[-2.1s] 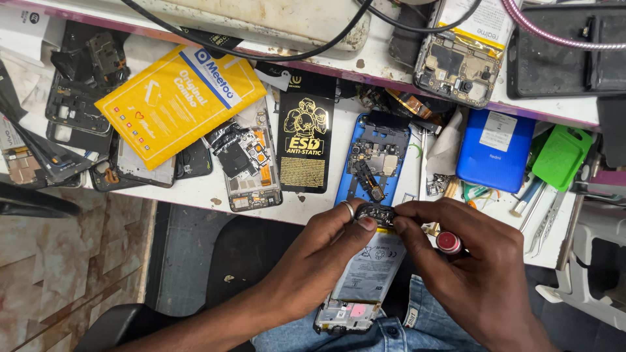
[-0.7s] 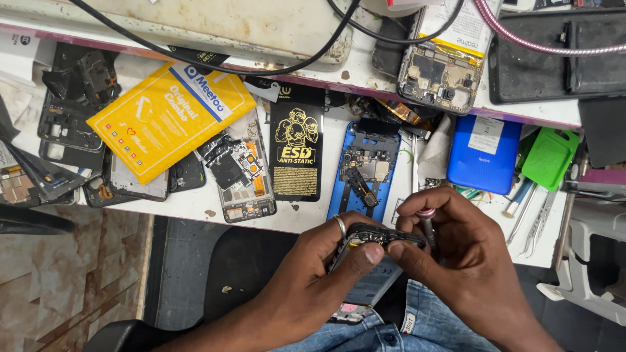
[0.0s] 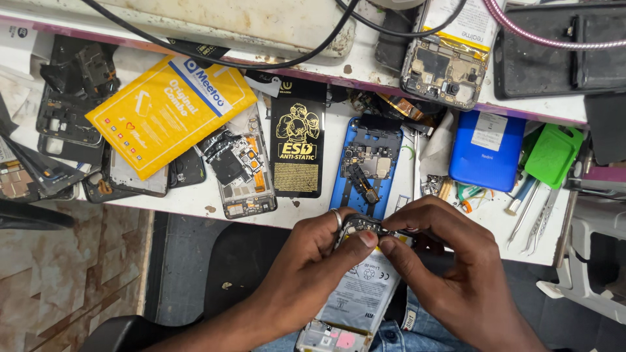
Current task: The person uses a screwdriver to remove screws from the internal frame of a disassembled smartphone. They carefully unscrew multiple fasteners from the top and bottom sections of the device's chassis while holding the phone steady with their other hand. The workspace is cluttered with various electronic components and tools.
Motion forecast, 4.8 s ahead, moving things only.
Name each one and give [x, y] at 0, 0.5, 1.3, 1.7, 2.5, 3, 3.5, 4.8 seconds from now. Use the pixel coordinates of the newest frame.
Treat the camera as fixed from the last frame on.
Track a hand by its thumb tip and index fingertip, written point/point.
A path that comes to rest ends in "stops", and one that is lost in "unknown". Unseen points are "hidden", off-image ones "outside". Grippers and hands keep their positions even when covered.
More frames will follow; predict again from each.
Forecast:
opened smartphone with exposed silver battery: [359, 286] [355, 286] [350, 286] stops
left hand: [372, 236]/[376, 252] [376, 255]/[381, 241] [372, 251]/[381, 236] [374, 247]/[381, 235] [367, 237]/[377, 240] [371, 234]/[378, 239] [374, 235]/[375, 247] [367, 230]/[368, 241]
right hand: [391, 247]/[392, 232] [391, 241]/[396, 226] [388, 242]/[390, 227] [386, 245]/[385, 224] [388, 247]/[384, 221] [385, 237]/[386, 216] [388, 242]/[391, 228] [389, 235]/[394, 226]

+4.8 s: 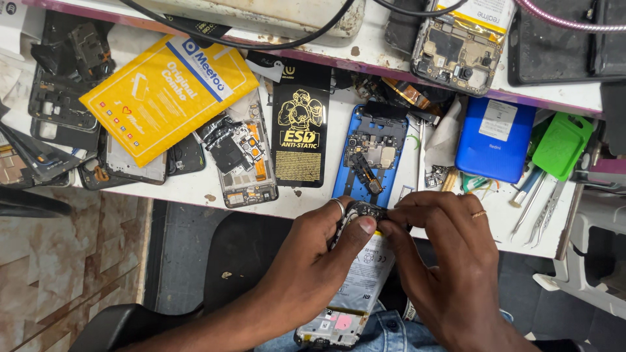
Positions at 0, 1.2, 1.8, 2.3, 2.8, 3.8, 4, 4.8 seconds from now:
opened smartphone with exposed silver battery: [351, 277] [350, 277] [347, 279] [347, 279] [344, 283] [346, 295] [343, 300] [337, 289]
silver precision screwdriver with red cap: hidden hidden hidden hidden [487, 192] [446, 182] [435, 188] [446, 194]
left hand: [371, 222]/[372, 233] [367, 221]/[373, 238] [363, 218]/[368, 236] [364, 221]/[369, 242] [363, 220]/[372, 240] [374, 254]/[370, 266] [373, 262]/[366, 271] [368, 240]/[359, 253]
right hand: [393, 227]/[400, 218] [387, 229]/[389, 208] [383, 226]/[389, 211] [391, 233]/[399, 204] [507, 159]/[529, 162] [440, 176]/[468, 166] [427, 183]/[454, 178] [444, 183]/[471, 184]

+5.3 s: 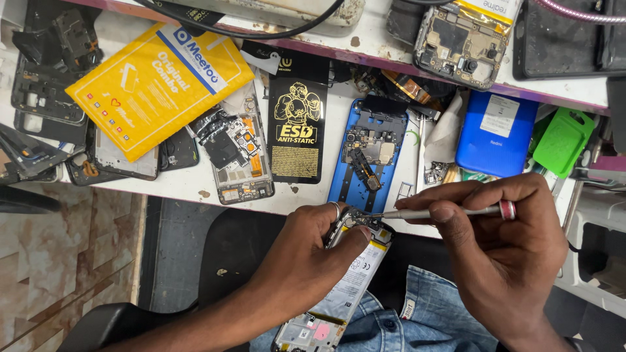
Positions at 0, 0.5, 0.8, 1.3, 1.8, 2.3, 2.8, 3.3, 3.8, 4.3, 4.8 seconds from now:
opened smartphone with exposed silver battery: [335, 285] [337, 280] [341, 276] [341, 275] [341, 274] [336, 282] [336, 286] stops
silver precision screwdriver with red cap: [442, 213] [447, 212] [450, 210] [447, 209] [448, 207] [446, 222] [446, 226] [447, 226] [442, 235] [433, 244] [428, 226]
left hand: [368, 234]/[373, 240] [370, 236]/[364, 247] [367, 240]/[363, 244] [370, 238]/[365, 242] [370, 239]/[363, 245] [369, 239]/[360, 246] [370, 237]/[370, 244] [370, 235]/[372, 244] [368, 236]/[371, 242] [363, 236]/[366, 241] [358, 233]/[359, 237]
right hand: [447, 203]/[474, 199] [450, 197]/[480, 194] [454, 194]/[482, 191] [451, 193]/[480, 191] [454, 189]/[481, 186] [449, 205]/[483, 206] [448, 213]/[482, 212] [446, 212]/[483, 212] [436, 225]/[478, 229] [394, 235]/[426, 223] [405, 241]/[437, 203]

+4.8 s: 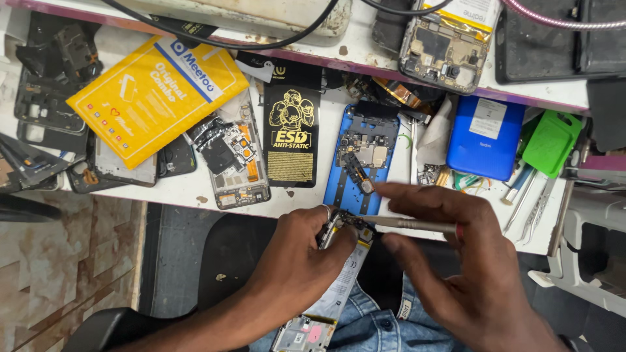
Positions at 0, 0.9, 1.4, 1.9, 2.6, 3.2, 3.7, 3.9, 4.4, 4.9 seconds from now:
opened smartphone with exposed silver battery: [329, 287] [328, 289] [360, 278] [361, 274] [359, 272] stops
silver precision screwdriver with red cap: [416, 225] [423, 238] [441, 231] [445, 235] stops
left hand: [351, 234]/[353, 239] [356, 238]/[361, 245] [375, 236]/[381, 233] [354, 224]/[379, 231] [350, 223]/[372, 236] [355, 231]/[374, 235] stops
right hand: [394, 240]/[423, 202] [381, 231]/[415, 218] [393, 244]/[397, 229] [393, 241]/[403, 227] [392, 245]/[401, 230] [390, 243]/[399, 228] [383, 240]/[394, 222] [391, 244]/[399, 233] stops

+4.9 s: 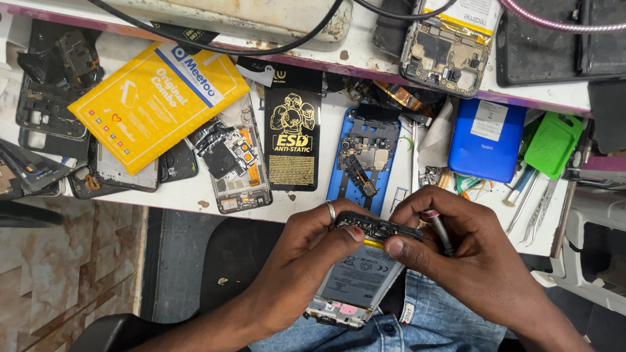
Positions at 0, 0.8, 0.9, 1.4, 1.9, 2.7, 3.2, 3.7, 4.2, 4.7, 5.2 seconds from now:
opened smartphone with exposed silver battery: [359, 271] [358, 270] [358, 270] [369, 271] [371, 266] [371, 264] [369, 262] [379, 270] stops
left hand: [358, 232]/[376, 241] [360, 232]/[378, 238] [359, 231]/[377, 240] [367, 228]/[385, 228] [366, 229]/[384, 232] [363, 231]/[385, 233] [364, 233]/[383, 236] [360, 226]/[365, 207] [358, 224]/[358, 207] stops
right hand: [390, 249]/[401, 231] [389, 248]/[401, 231] [389, 248]/[401, 231] [398, 241]/[406, 228] [396, 240]/[405, 227] [397, 244]/[408, 227] [398, 246]/[409, 229] [407, 236]/[407, 232] [399, 232]/[396, 234] stops

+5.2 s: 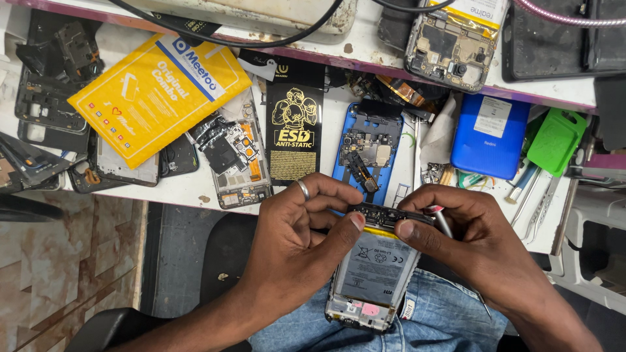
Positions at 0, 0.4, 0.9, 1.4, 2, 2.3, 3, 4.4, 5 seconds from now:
opened smartphone with exposed silver battery: [376, 267] [375, 267] [373, 268] [369, 270] [373, 270] [378, 268] [373, 268] [370, 271] [331, 246]
silver precision screwdriver with red cap: [449, 235] [448, 235] [448, 238] [444, 243] [443, 236] [449, 235] [447, 254] [455, 245] [470, 215]
left hand: [360, 221]/[361, 202] [360, 221]/[360, 204] [360, 222]/[361, 203] [359, 224]/[364, 208] [361, 223]/[367, 205] [363, 224]/[373, 203] [354, 234]/[363, 213] [358, 211]/[371, 228] [320, 173]/[338, 189]
right hand: [401, 228]/[397, 231] [399, 230]/[400, 228] [400, 237]/[401, 231] [392, 238]/[388, 236] [395, 229]/[395, 231] [402, 230]/[401, 228] [392, 247]/[396, 239] [400, 214]/[395, 220] [478, 153]/[464, 154]

